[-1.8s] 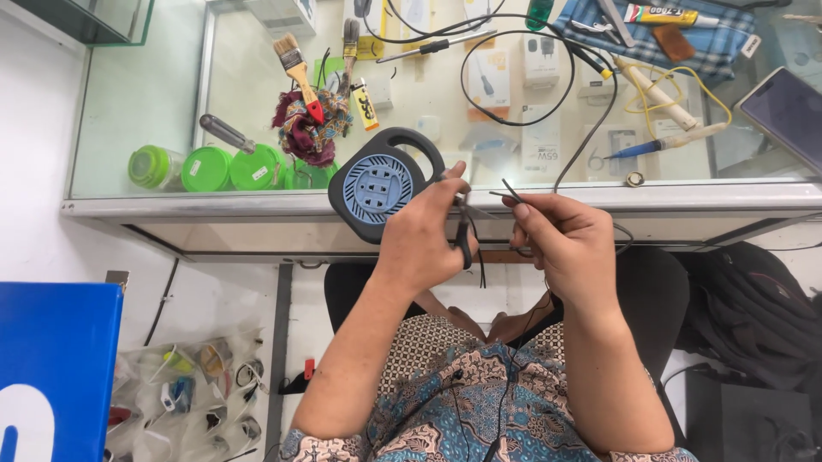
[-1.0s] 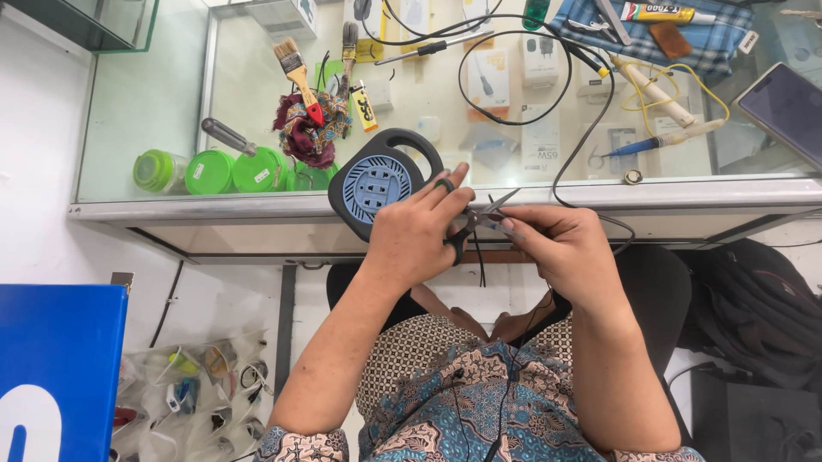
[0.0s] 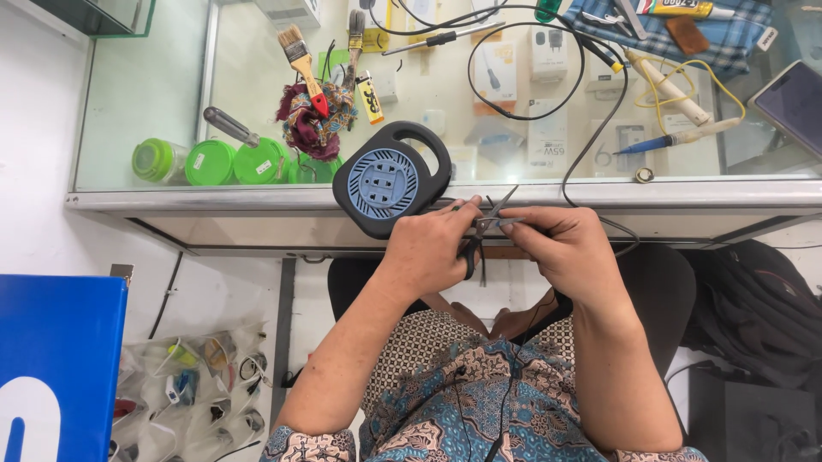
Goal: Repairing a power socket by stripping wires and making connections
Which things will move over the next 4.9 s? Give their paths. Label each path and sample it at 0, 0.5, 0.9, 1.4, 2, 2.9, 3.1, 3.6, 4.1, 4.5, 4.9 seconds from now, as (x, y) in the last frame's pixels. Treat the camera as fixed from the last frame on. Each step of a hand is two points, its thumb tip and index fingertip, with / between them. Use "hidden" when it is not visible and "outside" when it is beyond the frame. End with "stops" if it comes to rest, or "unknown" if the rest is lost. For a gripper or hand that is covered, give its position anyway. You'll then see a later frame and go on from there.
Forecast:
black scissors with green-lined handles: (479, 226) (441, 262) (444, 267) (467, 246) (442, 178) (435, 195) (433, 192) (434, 202) (432, 208) (392, 239) (255, 202)
black power cable: (503, 219) (510, 204) (518, 213) (531, 214) (473, 162) (459, 174) (461, 174) (456, 180) (457, 179) (460, 174) (494, 151)
left hand: (477, 246)/(479, 214) (468, 273)/(472, 241) (464, 271)/(463, 253) (496, 248)/(496, 222) (472, 184)/(470, 186) (434, 236)/(421, 225) (435, 233)/(422, 221) (414, 242)/(419, 224) (413, 248)/(420, 239) (416, 247)/(410, 237) (272, 223)/(235, 210)
right hand: (511, 225)/(499, 211) (512, 211)/(504, 203) (525, 224)/(511, 216) (537, 222)/(518, 221) (458, 171)/(453, 160) (451, 179)/(449, 175) (453, 181)/(452, 176) (453, 185)/(448, 182) (451, 184)/(447, 185) (459, 175)/(455, 177) (505, 153)/(479, 141)

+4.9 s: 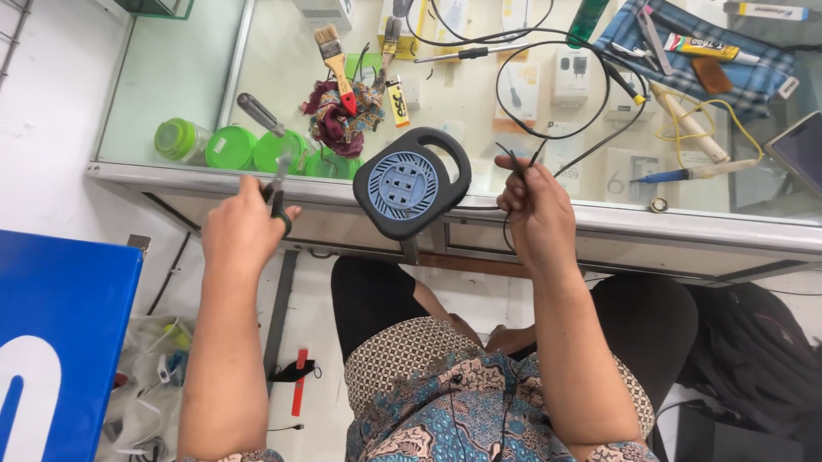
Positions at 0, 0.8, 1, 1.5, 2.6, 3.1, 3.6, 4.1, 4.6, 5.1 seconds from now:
black scissors with green-lined handles: (277, 193) (303, 163) stops
black power cable: (518, 168) (519, 158) (519, 158) (514, 157) (531, 165) (525, 160) (523, 160) (528, 160) (535, 167) (526, 158)
left hand: (291, 214)/(257, 198) (303, 185)/(281, 167) (294, 177)/(286, 158) (439, 171)/(456, 147) (510, 179)/(511, 179) (503, 148)/(508, 143) (517, 155)/(517, 147) (517, 159)/(520, 162) (519, 163)/(523, 168) (493, 128)/(501, 106)
right hand: (529, 171)/(504, 157) (523, 165)/(520, 153) (521, 165)/(519, 154) (518, 165)/(512, 156) (527, 157)/(521, 163) (515, 162)/(508, 151) (511, 169)/(521, 145) (532, 152)/(529, 155) (548, 148)/(543, 155) (522, 162)/(509, 158)

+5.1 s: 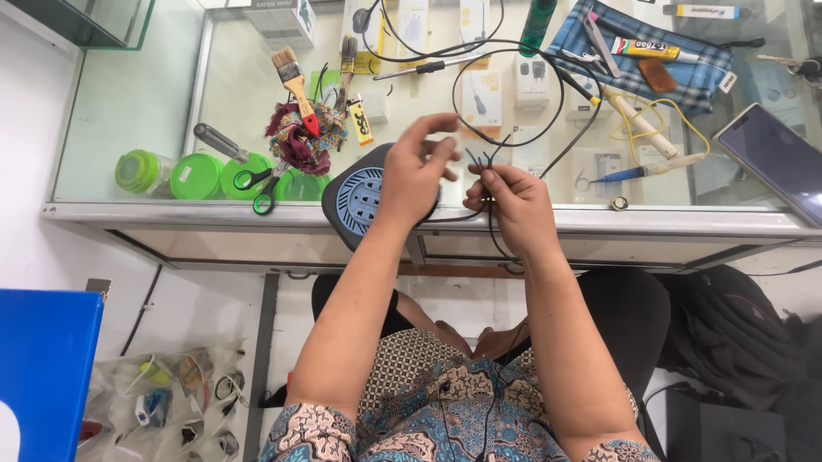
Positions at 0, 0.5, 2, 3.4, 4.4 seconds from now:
black and blue power socket reel: (369, 200) (369, 200) (388, 192) (429, 133) (436, 129)
black power cable: (488, 167) (480, 171) (467, 154) (455, 48) (453, 56)
yellow lighter: (361, 122) (361, 122) (359, 106) (405, 72) (412, 70)
left hand: (452, 140)/(457, 119) (460, 159)/(465, 151) (373, 114)/(352, 114) (402, 40)/(420, 82) (404, 41)/(422, 82)
right hand: (484, 171)/(472, 168) (477, 177)/(469, 171) (468, 160)/(469, 151) (465, 48)/(456, 42) (460, 56)/(453, 57)

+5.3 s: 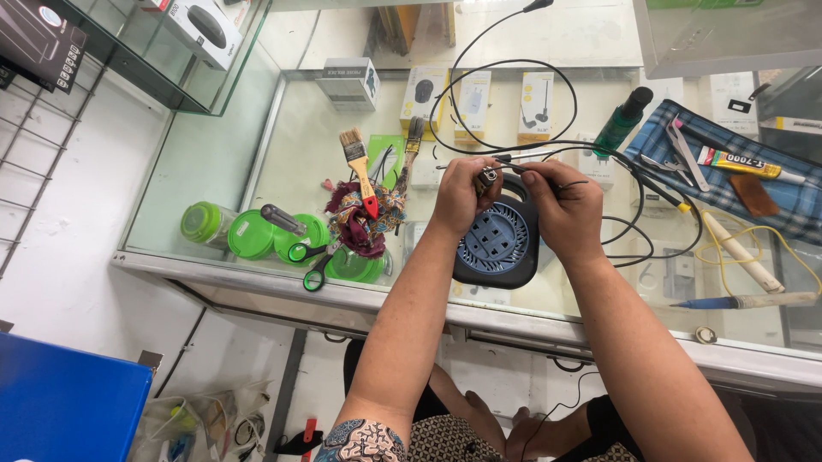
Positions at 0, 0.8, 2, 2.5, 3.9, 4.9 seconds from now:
yellow lighter: (485, 180) (481, 177) (477, 176) (483, 176) (469, 159) (412, 159)
left hand: (486, 158)/(494, 193) (481, 158)/(491, 191) (477, 157)/(488, 190) (483, 158)/(493, 190) (489, 159)/(492, 134) (421, 156)/(331, 118)
right hand: (526, 168)/(517, 168) (531, 164)/(521, 166) (530, 164)/(523, 164) (525, 168)/(517, 167) (532, 162)/(526, 159) (540, 168)/(537, 166)

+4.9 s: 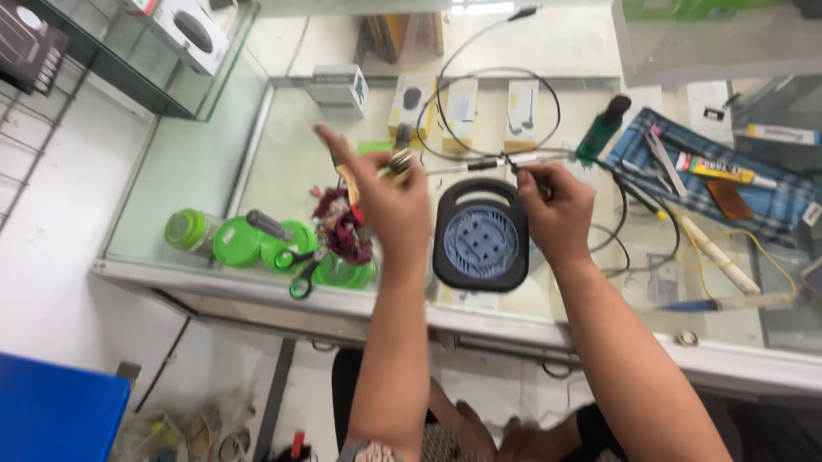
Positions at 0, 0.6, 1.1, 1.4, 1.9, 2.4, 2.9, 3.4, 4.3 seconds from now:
black power cable: (519, 169) (519, 161) (501, 170) (504, 175) (510, 172) (521, 166) (513, 171) (514, 170) (499, 176)
yellow lighter: (398, 167) (457, 169) (465, 176) (474, 185) (476, 186) (471, 185) (451, 174) (458, 189) (465, 192)
left hand: (407, 163)/(316, 128) (491, 164)/(491, 140) (495, 164)/(492, 160) (496, 175)/(495, 171) (498, 180)/(499, 176) (495, 181)/(496, 179) (477, 169)/(478, 165) (474, 177)/(482, 157) (487, 172)/(489, 171)
right hand: (526, 173)/(523, 171) (527, 164)/(504, 175) (505, 176)/(491, 180) (506, 177)/(496, 190) (513, 173)/(507, 178) (526, 164)/(518, 173) (520, 165)/(512, 178) (522, 166)/(517, 172) (505, 184)/(504, 183)

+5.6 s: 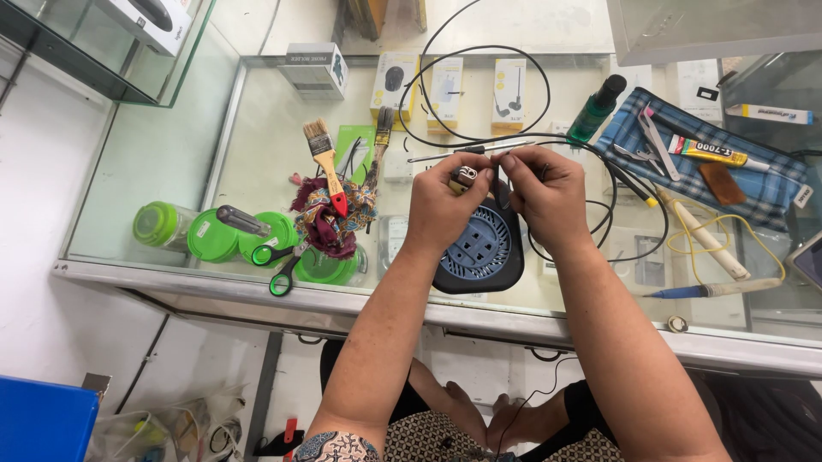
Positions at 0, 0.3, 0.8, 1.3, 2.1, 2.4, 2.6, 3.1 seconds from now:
black and blue power socket reel: (478, 243) (478, 243) (478, 243) (482, 241) (473, 248) (470, 249) (471, 253) (472, 266)
black power cable: (497, 160) (491, 163) (486, 167) (487, 166) (496, 168) (477, 159) (475, 157) (518, 161)
yellow lighter: (462, 178) (460, 177) (464, 169) (451, 166) (462, 169) (440, 159) (439, 156) (434, 182)
left hand: (492, 177)/(494, 168) (484, 176)/(487, 170) (478, 173)/(479, 168) (477, 169)/(483, 164) (490, 175)/(494, 164) (470, 160)/(471, 151) (469, 155)/(466, 147) (462, 184)/(458, 176)
right hand: (506, 157)/(501, 160) (496, 164)/(495, 161) (495, 164)/(487, 161) (513, 159)/(491, 153) (508, 160)/(504, 155) (495, 170)/(486, 154) (474, 187)/(502, 129) (526, 152)/(562, 117)

